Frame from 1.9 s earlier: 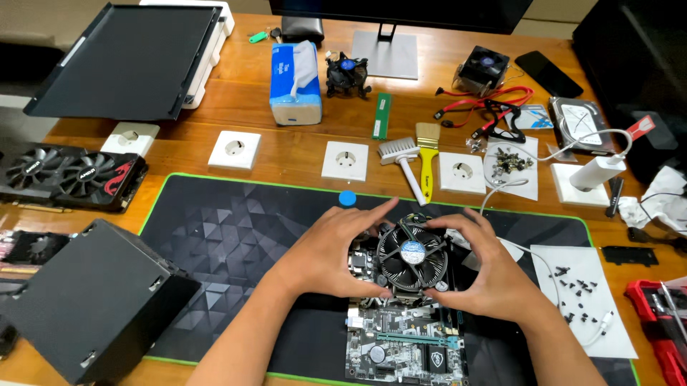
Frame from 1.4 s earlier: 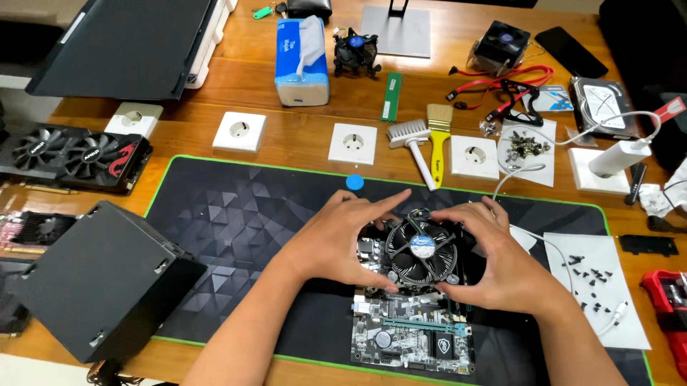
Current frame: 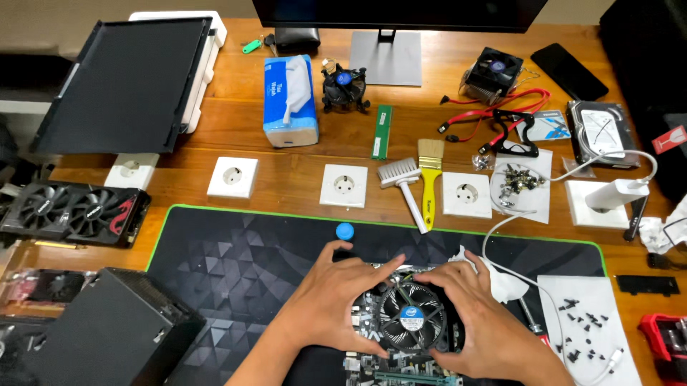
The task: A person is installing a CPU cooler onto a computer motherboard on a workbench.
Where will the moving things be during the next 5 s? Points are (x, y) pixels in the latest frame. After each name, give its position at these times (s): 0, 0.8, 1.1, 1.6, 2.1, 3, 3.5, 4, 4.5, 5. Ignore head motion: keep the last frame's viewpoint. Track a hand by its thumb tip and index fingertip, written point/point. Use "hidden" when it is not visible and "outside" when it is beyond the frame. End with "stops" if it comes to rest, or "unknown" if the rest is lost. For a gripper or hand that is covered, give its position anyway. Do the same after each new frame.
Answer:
left hand: (386, 359)/(403, 254) (380, 362)/(397, 248) (374, 334)/(385, 244) (369, 282)/(386, 256) (372, 284)/(385, 254) (380, 359)/(382, 338) (382, 347)/(375, 340) (382, 352)/(374, 340) (380, 346)/(377, 339) (379, 353)/(376, 339)
right hand: (428, 352)/(414, 279) (428, 356)/(419, 284) (427, 353)/(419, 282) (428, 351)/(417, 275) (423, 351)/(416, 274) (436, 359)/(438, 346) (427, 356)/(436, 349) stops

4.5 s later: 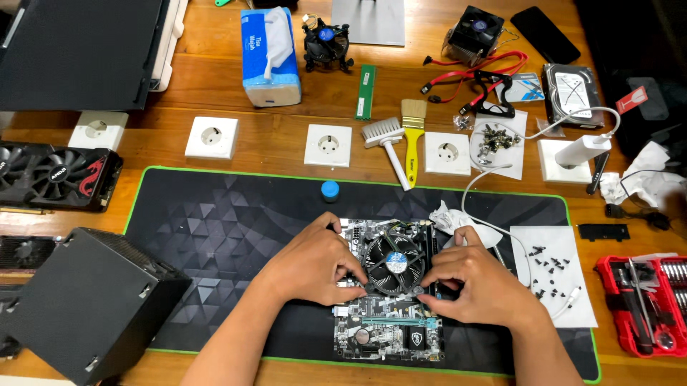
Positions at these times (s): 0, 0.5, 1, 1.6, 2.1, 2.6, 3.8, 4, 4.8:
left hand: (370, 293)/(367, 288) (369, 299)/(365, 288) (372, 296)/(366, 288) (372, 300)/(361, 285) (376, 292)/(360, 281) (369, 240)/(370, 235) (367, 233)/(368, 233) (367, 232)/(369, 232) (347, 222)/(347, 215)
right hand: (414, 299)/(424, 295) (412, 301)/(422, 297) (413, 302)/(421, 299) (412, 300)/(422, 293) (415, 294)/(417, 290) (421, 249)/(417, 245) (423, 246)/(416, 237) (422, 246)/(416, 239) (387, 225)/(381, 222)

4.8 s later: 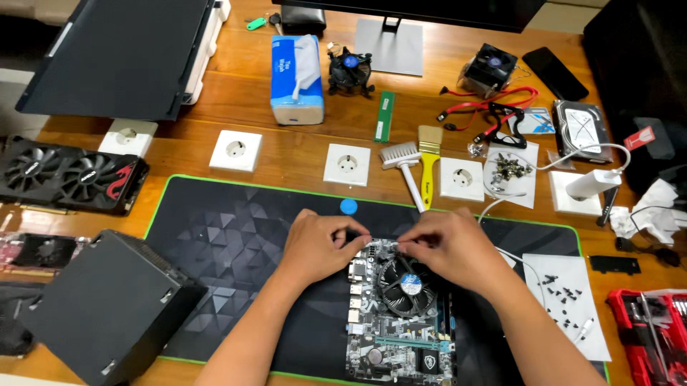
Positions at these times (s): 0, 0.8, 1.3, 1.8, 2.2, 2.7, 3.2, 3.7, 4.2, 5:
left hand: (365, 241)/(366, 234) (364, 246)/(365, 241) (363, 247)/(362, 245) (363, 249)/(363, 247) (366, 253)/(367, 248) (375, 263)/(378, 258) (385, 260)/(385, 257) stops
right hand: (405, 246)/(400, 243) (383, 259)/(382, 261) (383, 257)/(387, 257) (383, 254)/(384, 256) (410, 235)/(402, 231) (442, 260)/(436, 258) (435, 262)/(433, 267) (450, 253)/(433, 266) (453, 251)/(435, 267) (441, 257)/(434, 263)

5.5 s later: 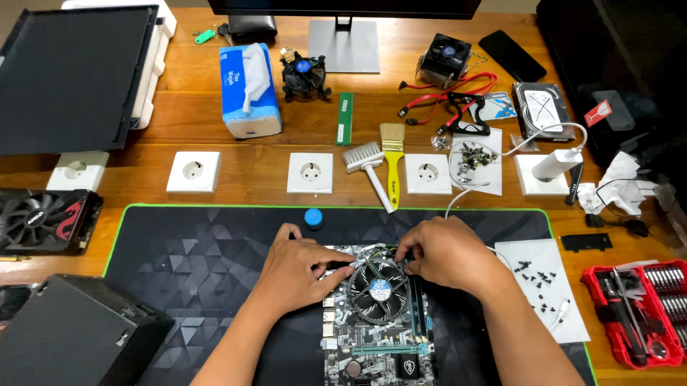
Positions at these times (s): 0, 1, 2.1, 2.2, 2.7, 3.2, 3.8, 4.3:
right hand: (410, 270)/(401, 263) (402, 317)/(409, 323) (412, 316)/(408, 324) (411, 315)/(409, 324) (422, 312)/(414, 326) (414, 309)/(412, 310) (404, 325)/(409, 317) (402, 325)/(409, 316)

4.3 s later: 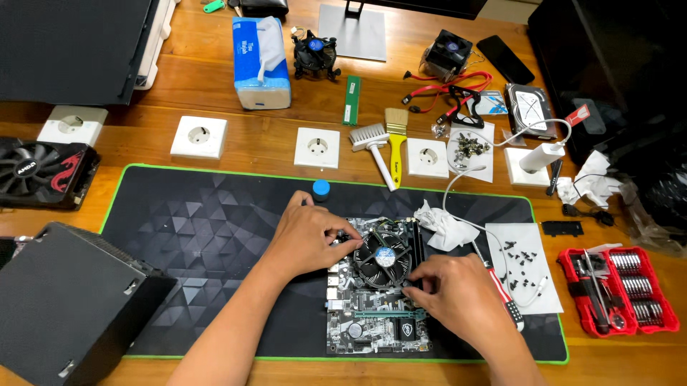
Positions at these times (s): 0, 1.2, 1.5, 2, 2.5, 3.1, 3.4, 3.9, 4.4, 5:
left hand: (364, 243)/(359, 242) (361, 242)/(357, 244) (361, 242)/(356, 244) (362, 242)/(358, 244) (365, 242)/(367, 211) (374, 285)/(385, 228) stops
right hand: (404, 293)/(411, 285) (383, 271)/(381, 294) (393, 278)/(384, 293) (378, 281)/(375, 287) (407, 294)/(411, 277) (406, 293)/(410, 284) (400, 293)/(412, 284) (403, 291)/(412, 284) (401, 291)/(415, 283) (410, 283)/(424, 263)

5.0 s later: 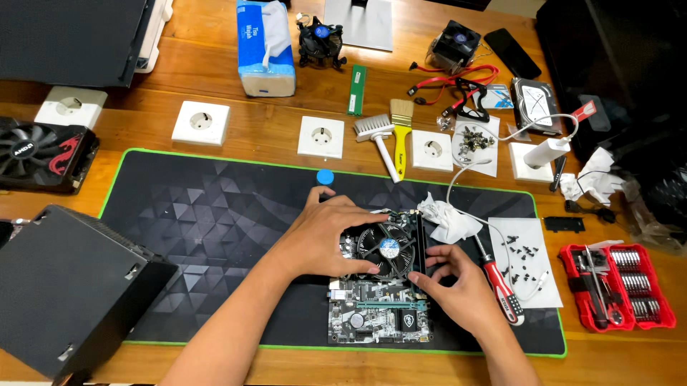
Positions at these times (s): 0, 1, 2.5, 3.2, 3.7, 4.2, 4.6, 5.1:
left hand: (378, 275)/(387, 219) (368, 280)/(388, 217) (364, 219)/(371, 199) (363, 225)/(367, 216) (366, 253)/(366, 223) (350, 201)/(359, 193) (336, 185)/(340, 173) (337, 185)/(341, 177)
right hand: (412, 275)/(427, 256) (411, 271)/(425, 261) (382, 286)/(392, 220) (388, 286)/(402, 215) (393, 287)/(403, 221) (419, 259)/(424, 201) (415, 191)/(407, 183) (403, 209)/(398, 204)

